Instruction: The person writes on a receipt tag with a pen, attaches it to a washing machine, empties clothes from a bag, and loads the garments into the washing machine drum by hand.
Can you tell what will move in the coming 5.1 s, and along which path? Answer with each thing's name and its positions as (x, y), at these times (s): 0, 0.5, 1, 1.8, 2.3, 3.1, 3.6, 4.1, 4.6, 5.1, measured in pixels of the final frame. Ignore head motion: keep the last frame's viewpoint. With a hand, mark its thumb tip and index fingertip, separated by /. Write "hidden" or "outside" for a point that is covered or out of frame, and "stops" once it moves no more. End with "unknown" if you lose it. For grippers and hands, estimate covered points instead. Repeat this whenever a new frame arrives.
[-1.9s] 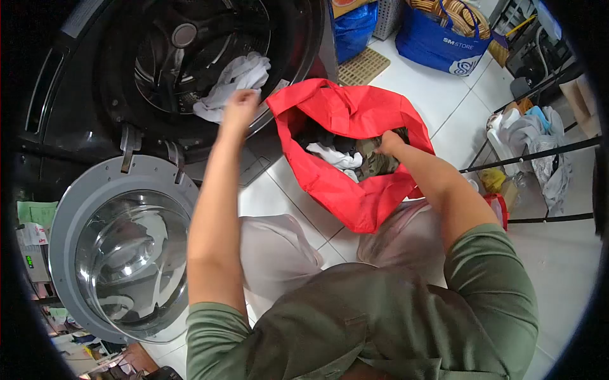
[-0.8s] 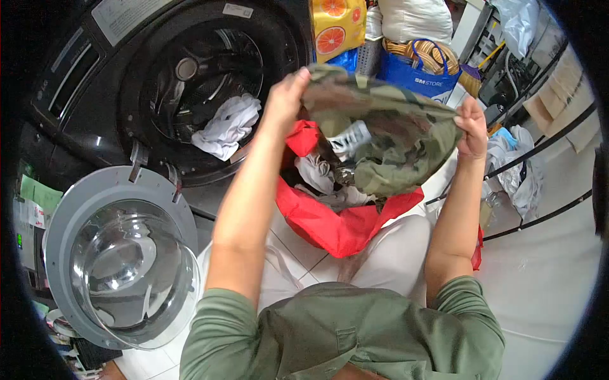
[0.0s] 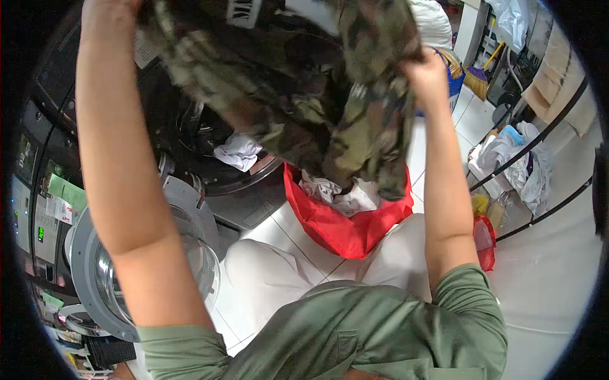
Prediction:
red laundry bag: (348, 218) (348, 218) (348, 218) (348, 218) (348, 218) (348, 218) (335, 171) (338, 180) stops
camouflage shirt: (304, 81) hidden hidden (288, 142) (294, 157) (257, 101) stops
pale lavender garment: (238, 152) (238, 152) (238, 152) (238, 152) (238, 152) (241, 130) (247, 133) stops
off-white garment: (358, 199) hidden hidden hidden hidden (361, 198) (363, 180) (350, 145) (362, 105) (321, 132)

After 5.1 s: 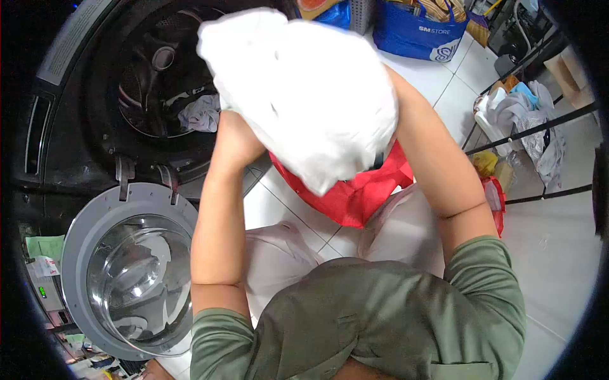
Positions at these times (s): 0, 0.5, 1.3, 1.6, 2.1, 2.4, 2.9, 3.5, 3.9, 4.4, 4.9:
off-white garment: (300, 95) (197, 96) stops
dark sock: hidden (371, 159) (303, 65) (304, 108) hidden hidden hidden hidden hidden hidden hidden
teal garment: hidden (345, 139) (345, 139) (349, 152) (274, 87) (156, 110) stops
white shirt: hidden (354, 109) (354, 109) (354, 109) (356, 112) (357, 115) (358, 109) (361, 137) (395, 88) hidden hidden
left hand: (281, 99)/(252, 57) (181, 106)/(177, 106) (228, 94)/(232, 88) (228, 96)/(230, 87) (205, 85)/(224, 82) (175, 112)/(179, 113) (174, 97)/(177, 90) (149, 129)/(154, 121) (181, 102)/(191, 88) unknown
right hand: (307, 66)/(286, 50) (362, 158)/(361, 152) (326, 108)/(310, 99) (354, 153)/(350, 151) (315, 94)/(311, 94) (382, 136)/(385, 131) (400, 18)/(394, 16) (371, 121)/(371, 117) outside unknown

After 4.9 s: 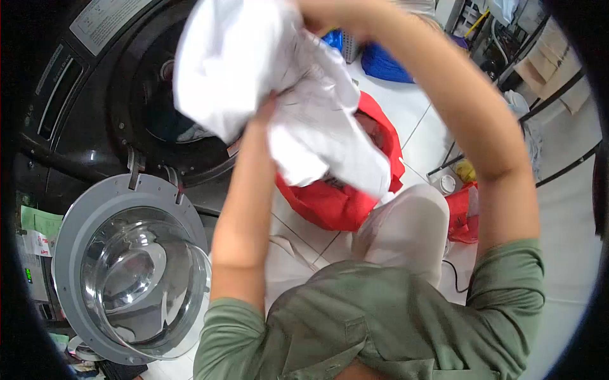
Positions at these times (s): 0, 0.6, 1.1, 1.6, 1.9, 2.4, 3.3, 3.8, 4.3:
small white cloth: hidden (355, 123) (280, 108) (183, 109) (211, 96) (211, 96) (211, 96) hidden hidden
white ankle sock: hidden hidden hidden hidden (252, 175) (269, 227) stops
white garment with striped trim: hidden (364, 140) (364, 140) (360, 141) (355, 117) (283, 110) (186, 113) (218, 96) (218, 96)
beige garment: (355, 158) (355, 158) (355, 158) (355, 158) (355, 158) (355, 158) (356, 156) (334, 98) (278, 98)

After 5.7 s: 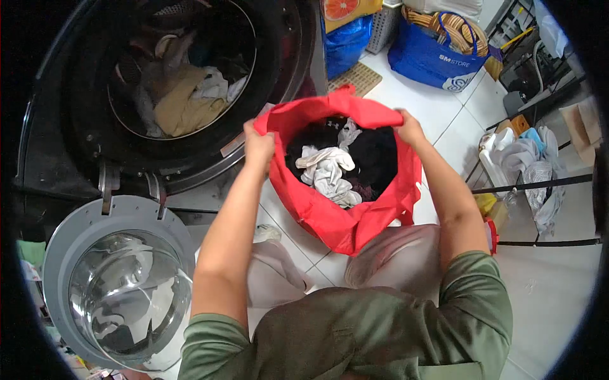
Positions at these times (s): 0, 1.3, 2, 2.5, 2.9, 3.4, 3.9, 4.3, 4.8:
red laundry bag: (341, 169) (376, 176) (339, 169) (416, 114) (446, 92) (466, 78) (451, 102) stops
dark green garment: hidden hidden hidden (346, 168) (346, 168) (346, 168) (345, 154) (354, 138) (300, 152)
left hand: (274, 132)/(258, 118) (324, 214)/(308, 219) (159, 176)/(173, 161) unknown
right hand: (395, 120)/(398, 107) (436, 164)/(433, 154) (436, 79)/(431, 76) unknown

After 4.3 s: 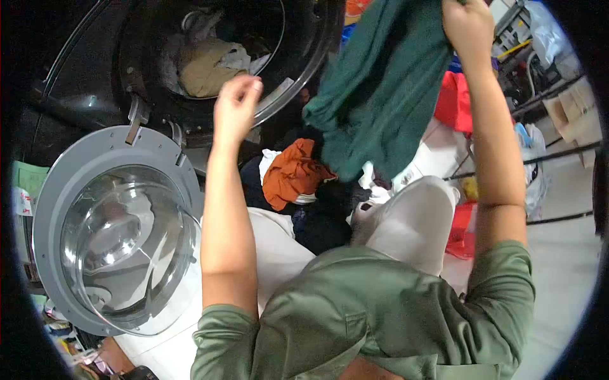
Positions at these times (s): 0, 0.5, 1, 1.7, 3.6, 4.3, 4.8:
dark green garment: (381, 85) (333, 100) (305, 54) (247, 83) (251, 71) stops
black garment: (383, 116) (383, 116) (383, 116) hidden hidden (223, 26) (223, 26)
maroon garment: (388, 164) (388, 164) (388, 164) (388, 164) (388, 164) (381, 160) (376, 157)
left hand: (259, 85)/(255, 79) (369, 108)/(356, 90) (257, 16)/(271, 11) (229, 41)/(216, 43) unknown
right hand: (429, 6)/outside (271, 14)/outside (297, 124)/(312, 89) (265, 49)/(262, 30) unknown

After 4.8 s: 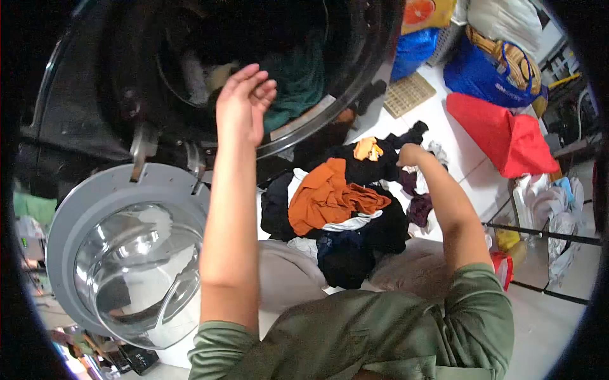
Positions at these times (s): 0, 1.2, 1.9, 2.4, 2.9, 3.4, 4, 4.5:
black shorts: (371, 169) (368, 172) (457, 222) (430, 201) (378, 191) (385, 182) hidden hidden
orange garment: (328, 197) (328, 197) (328, 197) (328, 197) (328, 197) (328, 197) (315, 197) (375, 174)
maroon garment: (415, 195) (422, 208) stops
left hand: (253, 80)/(255, 72) (220, 123)/(228, 109) (388, 183)/(377, 138) (578, 124)/(473, 92) unknown
right hand: (396, 168)/(401, 165) (373, 180)/(379, 176) (520, 182)/(522, 169) (425, 229)/(437, 189) (492, 193)/(500, 149) (407, 141)/(384, 109) (343, 205)/(344, 181) (372, 33)/(356, 2)

